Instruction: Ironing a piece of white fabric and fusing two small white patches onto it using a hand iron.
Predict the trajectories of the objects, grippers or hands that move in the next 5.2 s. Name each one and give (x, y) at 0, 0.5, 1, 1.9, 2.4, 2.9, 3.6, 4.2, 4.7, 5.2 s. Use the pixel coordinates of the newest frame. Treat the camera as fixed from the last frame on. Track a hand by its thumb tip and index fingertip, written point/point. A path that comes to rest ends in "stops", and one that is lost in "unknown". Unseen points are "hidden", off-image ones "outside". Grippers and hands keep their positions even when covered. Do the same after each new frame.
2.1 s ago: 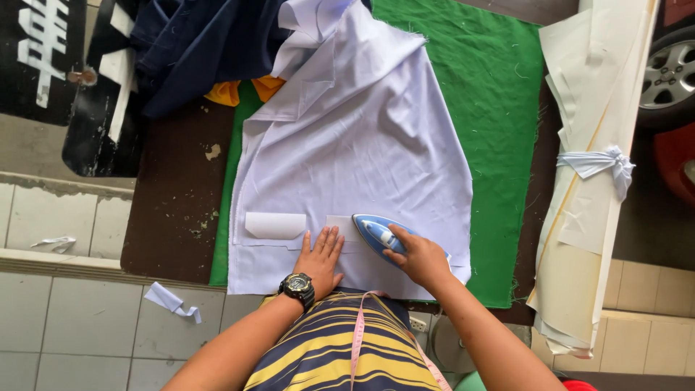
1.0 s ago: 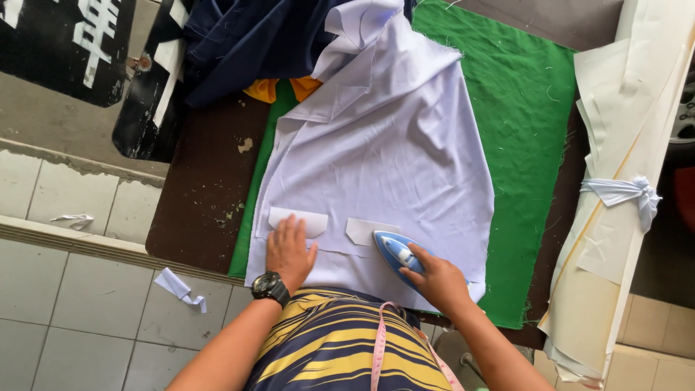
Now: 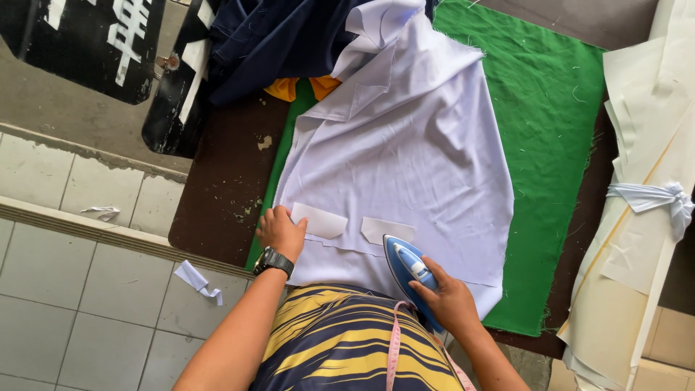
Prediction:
blue and white hand iron: (412, 272) (416, 274) (413, 274) (413, 275) (412, 275) (412, 277) (401, 246) (395, 244) (391, 246) (401, 270)
small white patch: (319, 222) (345, 223) (326, 218) (324, 244) (338, 228) (324, 217) stops
left hand: (304, 220)/(290, 218) (328, 217)/(325, 215) (308, 212)/(303, 214) (308, 236)/(301, 236) (315, 225)/(317, 226) (338, 252)/(329, 218) (348, 259)/(337, 223) stops
right hand: (413, 285)/(423, 258) (417, 288)/(427, 262) (416, 288)/(425, 263) (415, 289)/(424, 264) (414, 290)/(425, 264) (414, 291)/(424, 265) (403, 264)/(408, 235) (396, 260)/(401, 233) (389, 261)/(397, 235) (400, 280)/(407, 255)

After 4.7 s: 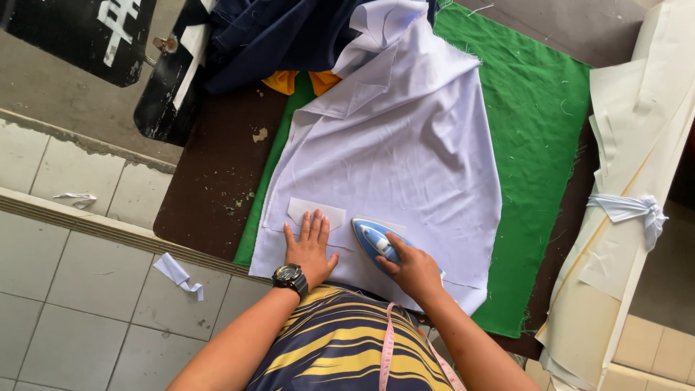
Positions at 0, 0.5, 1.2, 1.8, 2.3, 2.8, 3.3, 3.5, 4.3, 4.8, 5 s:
blue and white hand iron: (382, 245) (391, 270) (380, 249) (371, 233) (378, 231) (369, 230) (336, 219) (327, 220) (321, 233) (335, 253) (328, 248)
right hand: (380, 260)/(388, 235) (390, 279)/(398, 255) (380, 266)/(386, 239) (347, 249)/(348, 219) (353, 245)/(355, 216) (346, 242)/(351, 214) (322, 232)/(327, 204) (315, 231)/(325, 206) (317, 248)/(326, 219) (335, 255)/(355, 236) (326, 251)/(346, 233)

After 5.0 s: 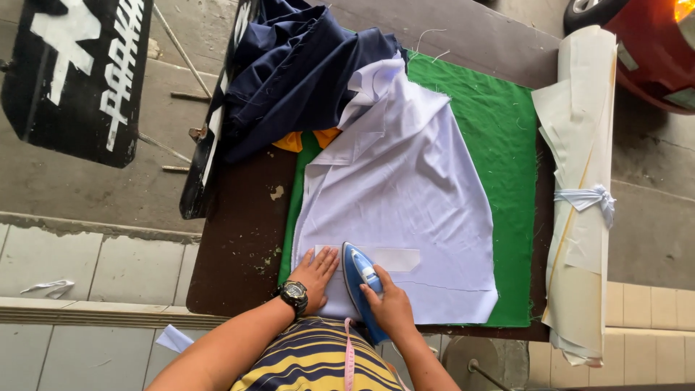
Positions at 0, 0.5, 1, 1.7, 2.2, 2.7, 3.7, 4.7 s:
blue and white hand iron: (363, 283) (368, 288) (375, 285) (353, 281) (351, 270) (361, 276) (340, 278) (341, 279)
left hand: (329, 296)/(339, 258) (328, 298)/(338, 258) (329, 298)/(339, 259) (315, 299)/(321, 262) (322, 285)/(325, 258) (317, 287)/(323, 257) (302, 290)/(308, 259) (299, 290)/(306, 257)
right hand: (364, 287)/(375, 266) (368, 291)/(378, 271) (376, 286)/(385, 267) (352, 284)/(363, 263) (344, 279)/(355, 256) (356, 286)/(368, 262) (340, 285)/(348, 261) (340, 294)/(344, 267)

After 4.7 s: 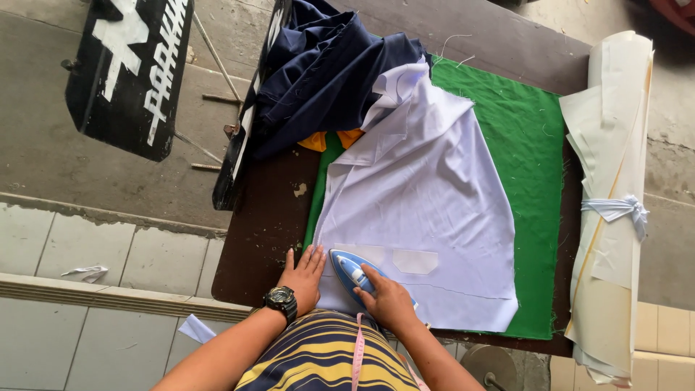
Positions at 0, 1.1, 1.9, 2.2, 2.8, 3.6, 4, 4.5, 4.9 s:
blue and white hand iron: (359, 277) (364, 272) (355, 269) (352, 268) (351, 269) (381, 287) (366, 266) (391, 280) (373, 277)
left hand: (318, 285)/(325, 254) (324, 290)/(340, 261) (319, 284)/(324, 255) (319, 283)/(323, 254) (317, 284)/(324, 255) (327, 293)/(335, 261) (325, 296)/(340, 264) (326, 294)/(340, 264) (341, 291)/(348, 251)
right hand: (358, 291)/(363, 265) (366, 277)/(375, 255) (354, 279)/(363, 256) (351, 275)/(360, 253) (351, 275)/(360, 254) (384, 296)/(387, 272) (370, 275)/(375, 251) (394, 283)/(402, 263) (375, 280)/(385, 261)

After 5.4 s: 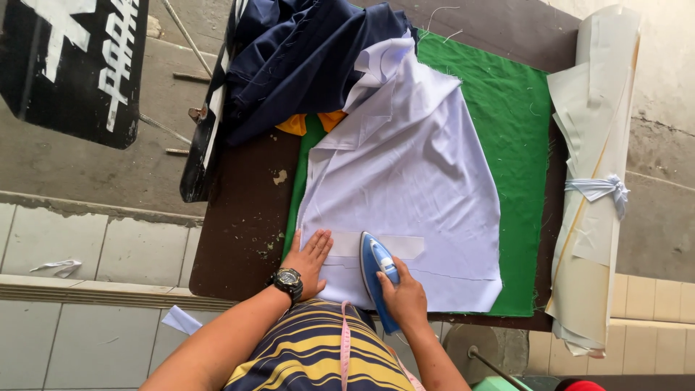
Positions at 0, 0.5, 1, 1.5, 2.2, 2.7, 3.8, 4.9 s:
blue and white hand iron: (379, 275) (381, 273) (380, 273) (389, 277) (389, 273) (399, 279) (402, 292) (346, 264)
left hand: (328, 280)/(333, 239) (334, 288)/(345, 249) (334, 287)/(343, 249) (327, 285)/(329, 269) (325, 291)/(335, 271) (328, 292)/(336, 273) (325, 286)/(331, 258) (303, 271)/(304, 246)
right hand: (381, 274)/(392, 257) (384, 271)/(395, 258) (381, 270)/(393, 255) (392, 279)/(404, 264) (388, 269)/(403, 256) (399, 273)/(415, 261) (404, 286)/(416, 273) (344, 276)/(352, 250)

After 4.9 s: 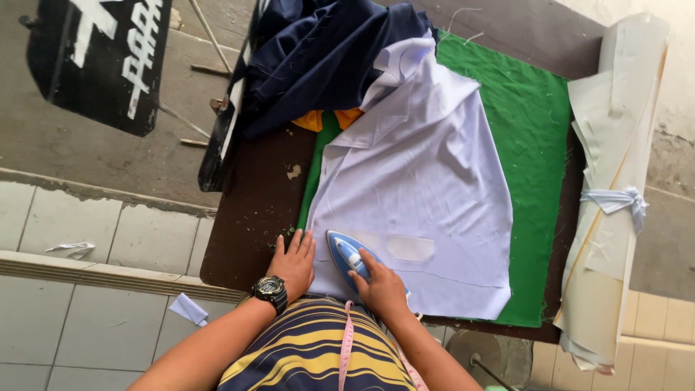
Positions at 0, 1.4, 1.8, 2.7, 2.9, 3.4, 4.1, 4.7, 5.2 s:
blue and white hand iron: (354, 262) (363, 265) (387, 276) (350, 262) (345, 255) (357, 270) (356, 271) (382, 272) (466, 323)
left hand: (311, 266)/(313, 242) (321, 272)/(337, 249) (320, 277)/(335, 251) (310, 268)/(315, 239) (310, 266)/(314, 238) (310, 268)/(315, 238) (309, 271)/(313, 243) (336, 273)/(346, 237) (332, 274)/(341, 246)
right hand: (352, 274)/(361, 249) (365, 273)/(374, 247) (388, 283)/(399, 260) (352, 273)/(361, 248) (346, 264)/(354, 240) (360, 283)/(368, 258) (359, 285)/(365, 259) (382, 275)/(395, 255) (521, 325)/(490, 300)

